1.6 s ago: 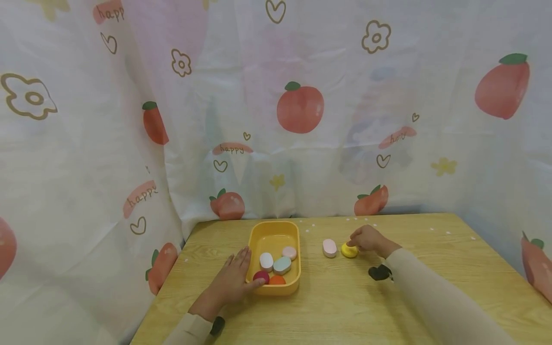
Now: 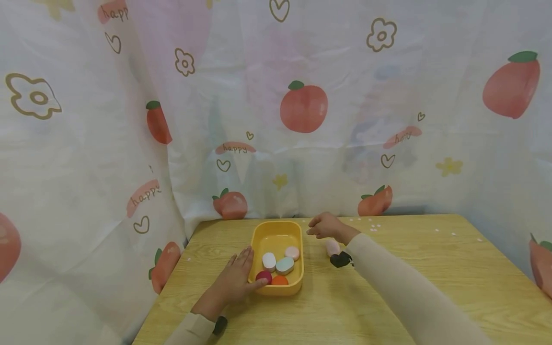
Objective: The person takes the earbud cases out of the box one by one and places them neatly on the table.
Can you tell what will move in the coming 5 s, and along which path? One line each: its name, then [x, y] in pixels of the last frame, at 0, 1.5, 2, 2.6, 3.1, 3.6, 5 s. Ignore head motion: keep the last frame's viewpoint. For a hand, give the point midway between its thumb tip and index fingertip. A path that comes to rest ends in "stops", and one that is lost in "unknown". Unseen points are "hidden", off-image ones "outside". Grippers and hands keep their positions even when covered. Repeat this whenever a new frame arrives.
right hand: [318, 230] [291, 237] [287, 239] [281, 242] [278, 246] [278, 249] [278, 263]

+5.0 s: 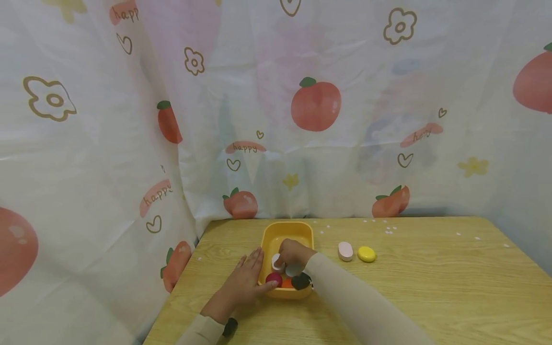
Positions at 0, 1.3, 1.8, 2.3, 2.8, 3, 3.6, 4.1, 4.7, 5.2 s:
white oval earbud case: [278, 263] [276, 256] [277, 252] [278, 248] [280, 245] [281, 245] [286, 243] [290, 240] [303, 238] [316, 236]
right hand: [288, 265] [285, 252] [286, 250] [288, 246] [288, 243] [289, 242] [294, 242] [298, 240] [311, 237] [324, 235]

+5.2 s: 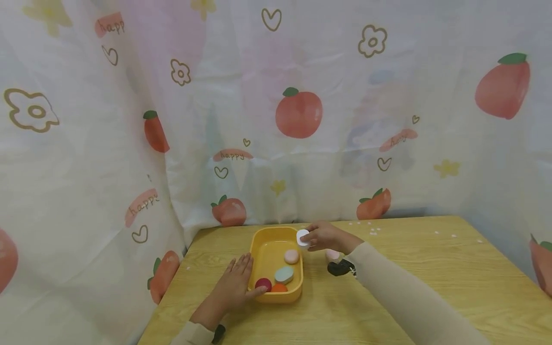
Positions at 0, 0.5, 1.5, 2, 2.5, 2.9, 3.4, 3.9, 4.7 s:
white oval earbud case: [303, 239] [316, 239] [340, 240] [347, 240] [354, 242] [360, 244] [367, 246] [371, 250] [372, 251]
right hand: [310, 238] [323, 239] [348, 238] [355, 238] [362, 240] [369, 241] [376, 243] [379, 247] [379, 249]

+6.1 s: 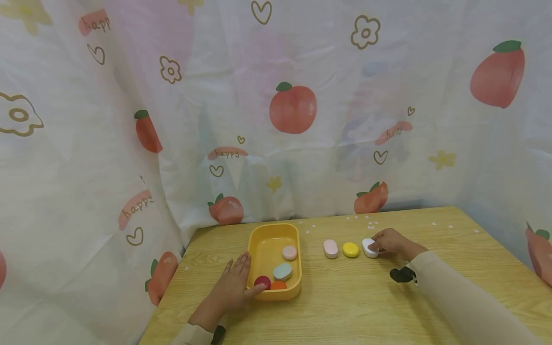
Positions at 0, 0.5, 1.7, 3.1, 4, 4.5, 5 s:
round pink earbud case: [289, 253] [289, 253] [289, 253] [289, 253] [289, 253] [289, 253] [278, 258]
right hand: [379, 245] [379, 242] [349, 230] [296, 230] [280, 240] [279, 247] [282, 250]

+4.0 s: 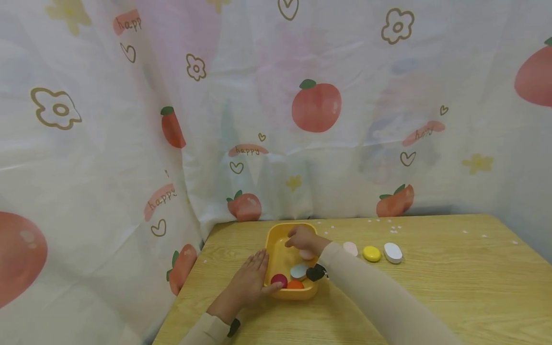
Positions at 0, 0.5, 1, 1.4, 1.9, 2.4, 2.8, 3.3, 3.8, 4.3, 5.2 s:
round pink earbud case: [306, 254] [306, 254] [295, 258] [293, 259] [291, 260] [288, 260] [286, 255] [286, 252] [288, 247] [292, 245] [302, 241]
right hand: [297, 240] [296, 247] [298, 250] [302, 254] [300, 258] [297, 260] [292, 254] [291, 252] [294, 248] [297, 244] [311, 238]

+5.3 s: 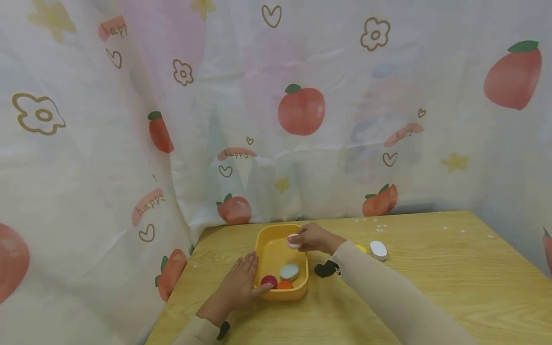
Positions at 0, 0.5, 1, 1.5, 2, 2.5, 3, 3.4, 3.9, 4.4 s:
round pink earbud case: [294, 241] [309, 238] [322, 238] [333, 236] [346, 237] [356, 237] [368, 236] [380, 238] [392, 243] [398, 247]
right hand: [301, 239] [315, 235] [328, 234] [339, 233] [350, 234] [361, 234] [373, 232] [385, 236] [397, 239] [404, 243]

